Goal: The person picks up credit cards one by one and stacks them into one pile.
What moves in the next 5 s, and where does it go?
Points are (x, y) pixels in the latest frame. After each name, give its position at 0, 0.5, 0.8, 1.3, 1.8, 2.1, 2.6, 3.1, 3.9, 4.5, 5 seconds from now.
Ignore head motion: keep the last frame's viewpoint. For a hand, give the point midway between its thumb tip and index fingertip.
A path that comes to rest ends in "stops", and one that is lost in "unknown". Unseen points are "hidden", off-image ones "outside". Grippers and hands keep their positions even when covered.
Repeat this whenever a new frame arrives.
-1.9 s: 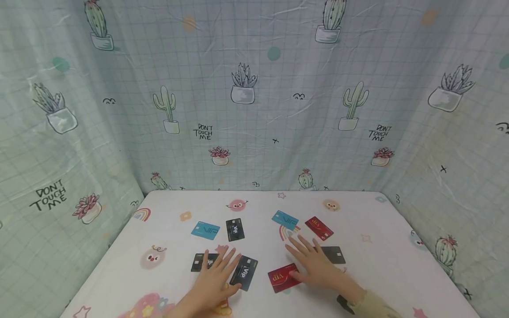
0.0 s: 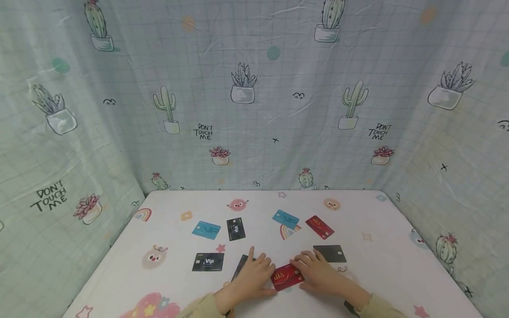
red VIP card: (286, 277) (287, 277) (288, 277) (287, 277) (288, 277) (288, 277) (288, 277) (288, 276) (286, 274) (282, 267) (278, 259)
left hand: (275, 282) (278, 284) (279, 284) (279, 284) (279, 284) (279, 284) (279, 283) (280, 282) (277, 280) (272, 271) (268, 263)
right hand: (293, 275) (293, 275) (292, 277) (292, 277) (292, 277) (293, 278) (292, 277) (291, 277) (290, 275) (286, 269) (283, 262)

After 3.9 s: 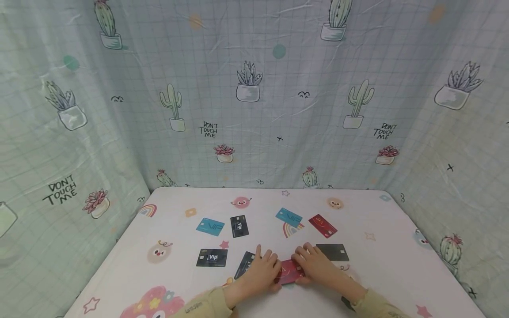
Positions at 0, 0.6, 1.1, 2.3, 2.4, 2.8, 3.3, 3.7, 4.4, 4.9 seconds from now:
red VIP card: (289, 271) (285, 264) (280, 257) (274, 242) (273, 241) stops
left hand: (280, 277) (275, 267) (271, 260) (264, 244) (264, 242) (262, 239) stops
right hand: (292, 272) (289, 266) (286, 259) (280, 245) (279, 244) stops

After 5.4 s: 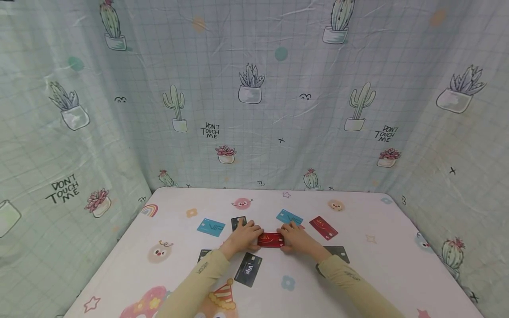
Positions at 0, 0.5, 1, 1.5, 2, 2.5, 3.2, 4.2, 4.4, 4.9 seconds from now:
left hand: (261, 241) (261, 240) (261, 241) (261, 245) (254, 257) (251, 272) (246, 277) stops
right hand: (278, 242) (277, 242) (277, 243) (278, 247) (273, 254) (265, 259) (254, 267) (249, 269) (251, 270) (253, 272)

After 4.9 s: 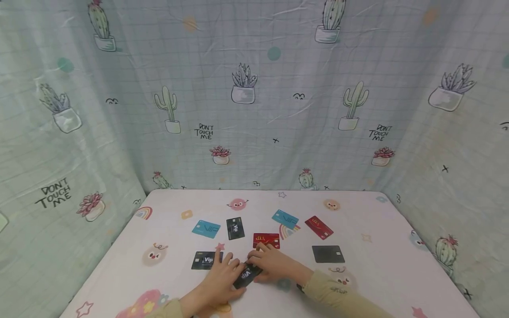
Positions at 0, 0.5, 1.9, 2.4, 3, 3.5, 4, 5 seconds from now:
right hand: (248, 274) (248, 275) (249, 276) (249, 275) (250, 274) (251, 274) (252, 274) (257, 268)

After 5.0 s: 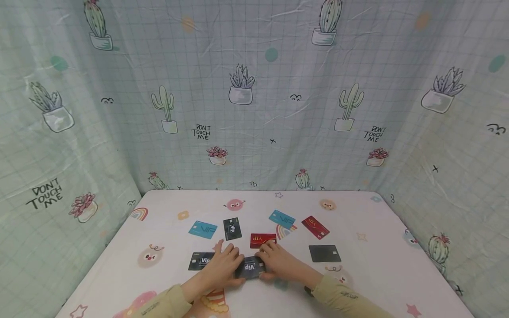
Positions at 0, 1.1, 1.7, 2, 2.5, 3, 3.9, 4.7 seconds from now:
black VIP card: (251, 267) (257, 257) (261, 250) (263, 247) (263, 242) stops
left hand: (244, 271) (249, 259) (252, 252) (253, 249) (253, 244) stops
right hand: (255, 267) (261, 258) (266, 252) (268, 248) (269, 243) stops

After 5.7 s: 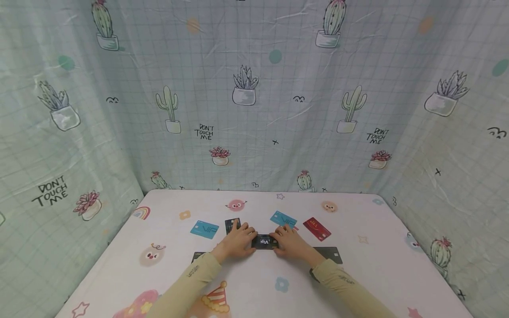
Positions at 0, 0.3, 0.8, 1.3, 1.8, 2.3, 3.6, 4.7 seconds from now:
left hand: (255, 242) (255, 242) (255, 242) (252, 240) (240, 235) (231, 232) (228, 227) (232, 228)
right hand: (270, 244) (270, 244) (270, 244) (272, 242) (268, 239) (261, 239) (235, 243) (238, 235)

